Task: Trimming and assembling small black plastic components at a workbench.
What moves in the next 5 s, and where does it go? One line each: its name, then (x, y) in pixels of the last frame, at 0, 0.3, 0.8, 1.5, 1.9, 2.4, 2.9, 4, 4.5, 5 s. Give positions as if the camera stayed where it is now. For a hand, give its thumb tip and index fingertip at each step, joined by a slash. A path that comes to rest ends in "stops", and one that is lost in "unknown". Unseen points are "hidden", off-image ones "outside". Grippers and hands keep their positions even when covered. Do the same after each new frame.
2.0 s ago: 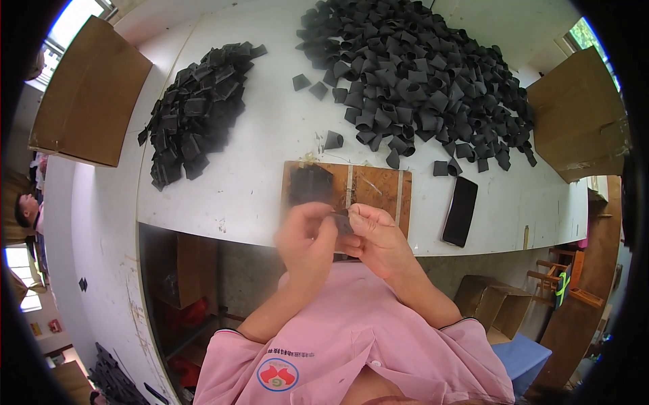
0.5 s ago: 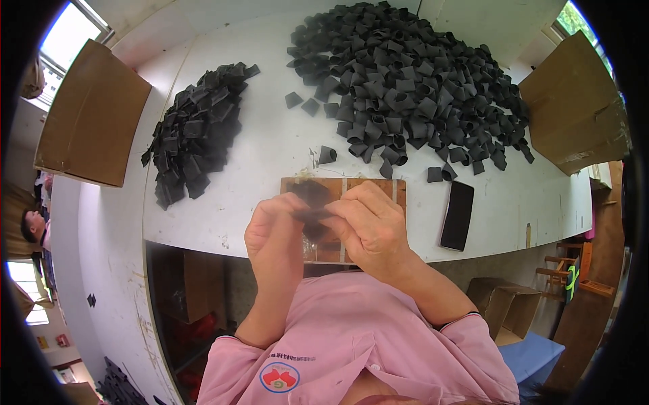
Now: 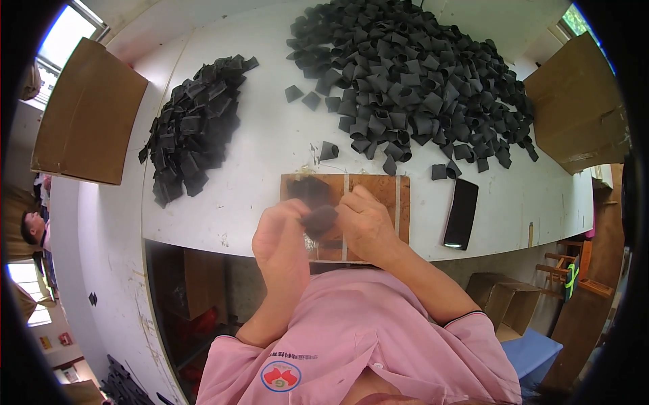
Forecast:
small black sleeve piece: hidden hidden (303, 198) (338, 256) (355, 255) (344, 241) (337, 239) (317, 220) (320, 220) (323, 205)
left hand: (291, 222)/(298, 223) (284, 225)/(289, 198) (308, 195)/(296, 191) (327, 254)/(322, 249) (335, 249)/(338, 245) (341, 245)/(339, 242) (329, 241)/(325, 231) (298, 214)/(298, 209) (301, 214)/(302, 199) (318, 215)/(309, 208)
right hand: (337, 221)/(340, 218) (353, 222)/(360, 211) (375, 187)/(364, 193) (345, 241)/(338, 241) (358, 242)/(349, 238) (344, 247)/(350, 236) (346, 235)/(348, 237) (321, 237)/(335, 210) (331, 226)/(343, 218) (332, 207)/(346, 205)

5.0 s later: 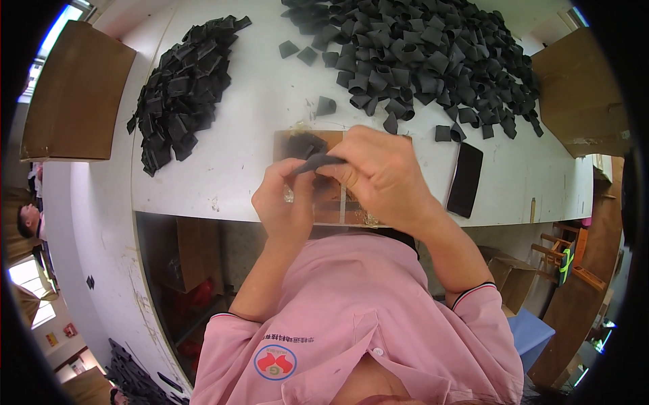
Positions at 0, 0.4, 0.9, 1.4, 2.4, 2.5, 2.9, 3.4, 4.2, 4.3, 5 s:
small black sleeve piece: hidden (322, 187) (360, 194) (350, 182) (315, 173) (327, 185) (337, 177) (316, 180) hidden hidden hidden
small black sleeve piece: hidden hidden hidden hidden hidden hidden hidden hidden (303, 146) (297, 148) (329, 202)
left hand: (313, 175)/(304, 167) (320, 202)/(319, 191) (337, 205)/(336, 190) (343, 199)/(341, 198) (286, 181)/(300, 158) (298, 181)/(308, 160) (319, 179)/(316, 150) (281, 178)/(289, 178) (301, 154)/(295, 151) (293, 154)/(288, 150) (325, 209)/(325, 201)
right hand: (330, 163)/(346, 161) (355, 192)/(358, 190) (365, 178)/(354, 181) (350, 198)/(358, 185) (331, 151)/(331, 175) (331, 159)/(333, 181) (329, 195)/(347, 154) (333, 183)/(338, 172) (350, 186)/(345, 192) (344, 193)/(342, 194) (330, 214)/(338, 196)

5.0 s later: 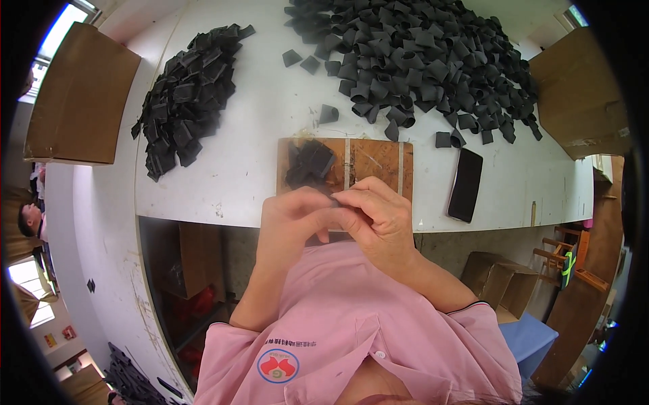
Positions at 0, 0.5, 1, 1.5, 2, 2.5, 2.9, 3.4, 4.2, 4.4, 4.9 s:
small black sleeve piece: (334, 204) (338, 191) (335, 196) (322, 172) (339, 172) (322, 177) (317, 177) (322, 175) (320, 170) (319, 161) hidden
left hand: (330, 211)/(329, 203) (332, 199)/(333, 195) (321, 198)/(318, 183) (293, 177)/(307, 157) (324, 178)/(325, 161) (289, 173)/(295, 176) (294, 173)/(293, 176) (313, 174)/(306, 167) (316, 172)/(320, 177) (319, 172)/(315, 170) (314, 171)/(312, 167)
right hand: (334, 214)/(342, 198) (339, 201)/(343, 187) (348, 191)/(346, 195) (334, 156)/(336, 179) (331, 200)/(348, 159) (339, 180)/(342, 165) (333, 182)/(336, 167) (330, 188)/(336, 169) (332, 179)/(347, 171) (341, 164)/(355, 162) (359, 187)/(353, 196)

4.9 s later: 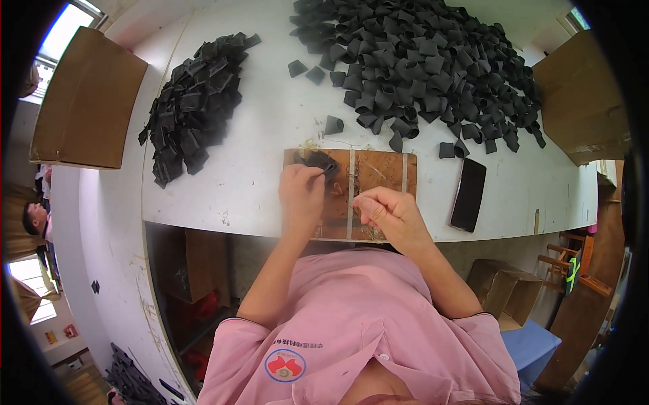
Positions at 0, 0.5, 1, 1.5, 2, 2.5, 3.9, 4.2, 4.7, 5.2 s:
small black sleeve piece: hidden (348, 227) (353, 224) (338, 208) (343, 212) (330, 188) (373, 115) hidden hidden hidden
small black sleeve piece: hidden hidden hidden hidden hidden hidden hidden hidden (338, 220) (354, 221)
left hand: (319, 181)/(317, 178) (334, 230)/(331, 218) (338, 225)/(337, 219) (330, 206)/(325, 199) (327, 203)/(322, 189) (305, 187)/(315, 167) (310, 163)/(310, 158) (332, 176)/(324, 161) (325, 221)/(338, 216) (336, 215)/(337, 209)
right hand: (362, 199)/(357, 207) (354, 211)/(348, 212) (351, 214)/(356, 208) (350, 204)/(352, 199) (356, 196)/(353, 210) (336, 172)/(338, 189) (371, 148)/(368, 150) (378, 177)/(369, 187) (344, 199)/(332, 213) (353, 207)/(348, 210)

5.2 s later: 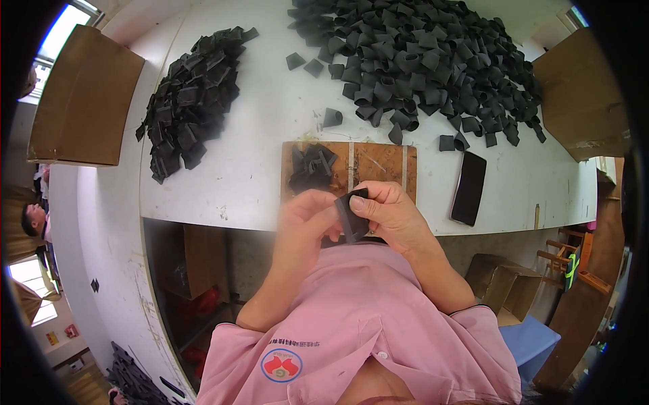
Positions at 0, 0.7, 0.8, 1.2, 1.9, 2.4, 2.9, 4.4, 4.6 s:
small black sleeve piece: (353, 215) (342, 201) (341, 201) (336, 199) (344, 181) (338, 182) (315, 177) hidden hidden
left hand: (334, 209)/(336, 203) (328, 201)/(324, 184) (330, 204)/(326, 187) (313, 192)/(318, 179) (333, 184)/(323, 163) (329, 186)/(329, 172) (285, 170)/(290, 171) (326, 161)/(314, 151) (321, 166)/(312, 156)
right hand: (352, 200)/(347, 204) (352, 195)/(355, 188) (351, 196)/(351, 193) (344, 187)/(346, 204) (336, 206)/(353, 166) (340, 201)/(339, 172) (332, 198)/(334, 165) (378, 147)/(371, 152) (367, 192)/(364, 198)

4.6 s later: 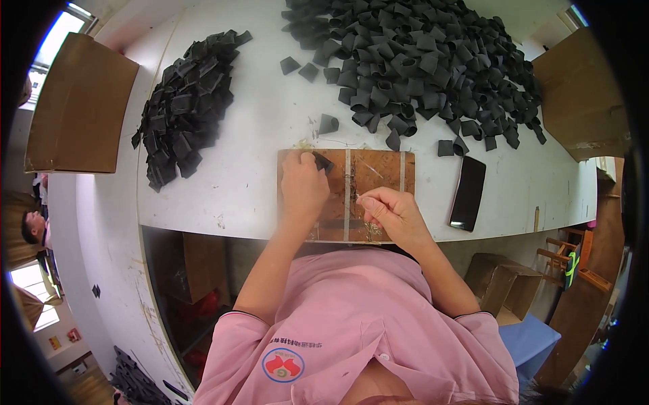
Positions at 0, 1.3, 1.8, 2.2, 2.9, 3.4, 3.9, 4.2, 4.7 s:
small black sleeve piece: hidden (335, 220) (340, 220) (327, 213) (335, 222) (329, 205) (338, 200) (312, 196) (365, 115)
left hand: (319, 172)/(310, 161) (310, 213)/(309, 208) (323, 230)/(326, 232) (324, 222)/(322, 222) (328, 226)/(327, 215) (303, 200)/(314, 181) (331, 204)/(330, 185) (279, 198)/(287, 196) (299, 175)/(299, 167)
right hand: (366, 201)/(363, 206) (344, 231)/(353, 224) (350, 228)/(359, 226) (343, 236)/(350, 224) (346, 218)/(346, 220) (337, 183)/(342, 202) (328, 221)/(344, 183) (334, 205)/(341, 189) (376, 136)/(368, 138)

